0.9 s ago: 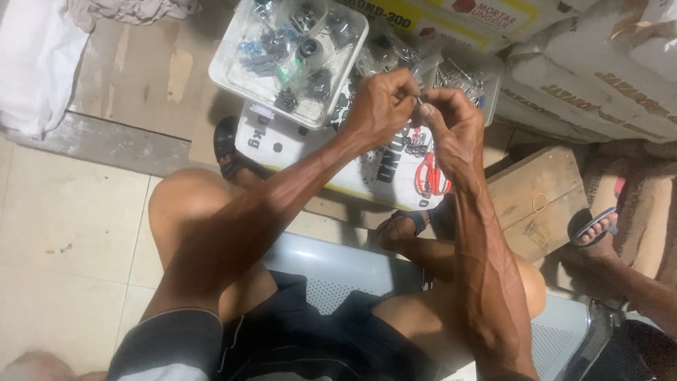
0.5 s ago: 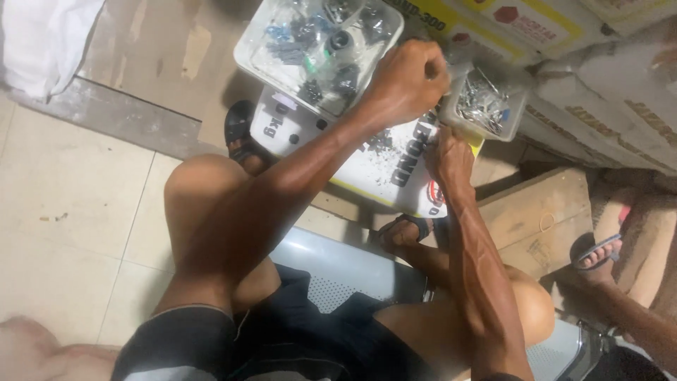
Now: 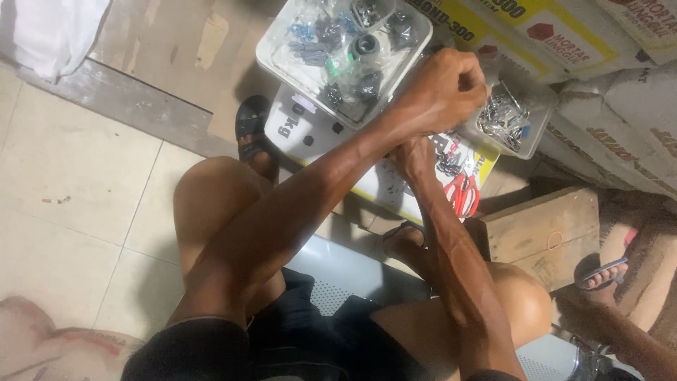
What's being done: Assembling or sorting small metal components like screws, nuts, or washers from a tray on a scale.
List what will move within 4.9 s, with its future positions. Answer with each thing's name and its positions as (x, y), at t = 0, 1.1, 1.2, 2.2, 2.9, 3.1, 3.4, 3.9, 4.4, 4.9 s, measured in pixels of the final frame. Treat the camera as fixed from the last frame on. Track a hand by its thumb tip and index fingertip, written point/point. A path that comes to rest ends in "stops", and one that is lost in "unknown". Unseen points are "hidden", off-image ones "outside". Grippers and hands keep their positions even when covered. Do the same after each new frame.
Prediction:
small round silver metal part: hidden hidden hidden (526, 131) (490, 124) (492, 127) (479, 129) (464, 101) (462, 92) (443, 97)
left hand: (480, 90)/(479, 100) (442, 78)/(449, 87) (443, 79)/(451, 86) (477, 120)/(484, 112) (480, 120)/(487, 116) (485, 119)/(487, 117) (475, 122)/(473, 127) (475, 100)/(463, 109) (475, 93)/(462, 95) (450, 101)/(442, 106)
right hand: (427, 135)/(420, 131) (403, 125)/(410, 136) (404, 126)/(410, 137) (527, 141)/(525, 134) (494, 132)/(491, 135) (491, 131)/(487, 135) (476, 129)/(480, 128) (438, 137)/(439, 147) (450, 137)/(447, 153) (435, 120)/(431, 124)

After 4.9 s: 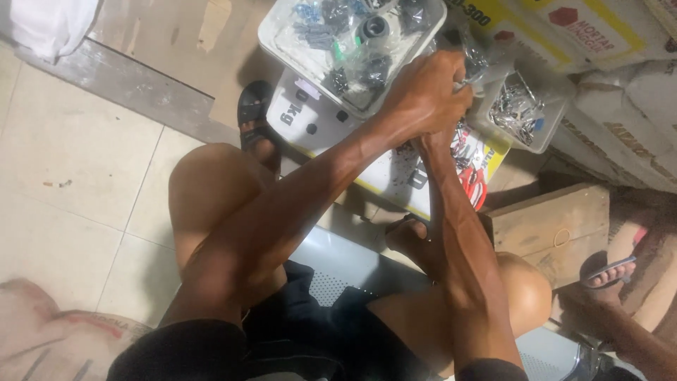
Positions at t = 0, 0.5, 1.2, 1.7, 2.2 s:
small round silver metal part: (458, 86) (524, 140) (544, 147) (544, 137) (517, 122)
left hand: (465, 90)/(457, 95) (416, 133)/(416, 132) (410, 129)/(410, 128) (474, 104)/(486, 99) (489, 94)/(490, 87)
right hand: (447, 110)/(443, 114) (524, 144)/(526, 130) (550, 150)/(546, 138) (548, 137)/(546, 127) (524, 123)/(521, 111)

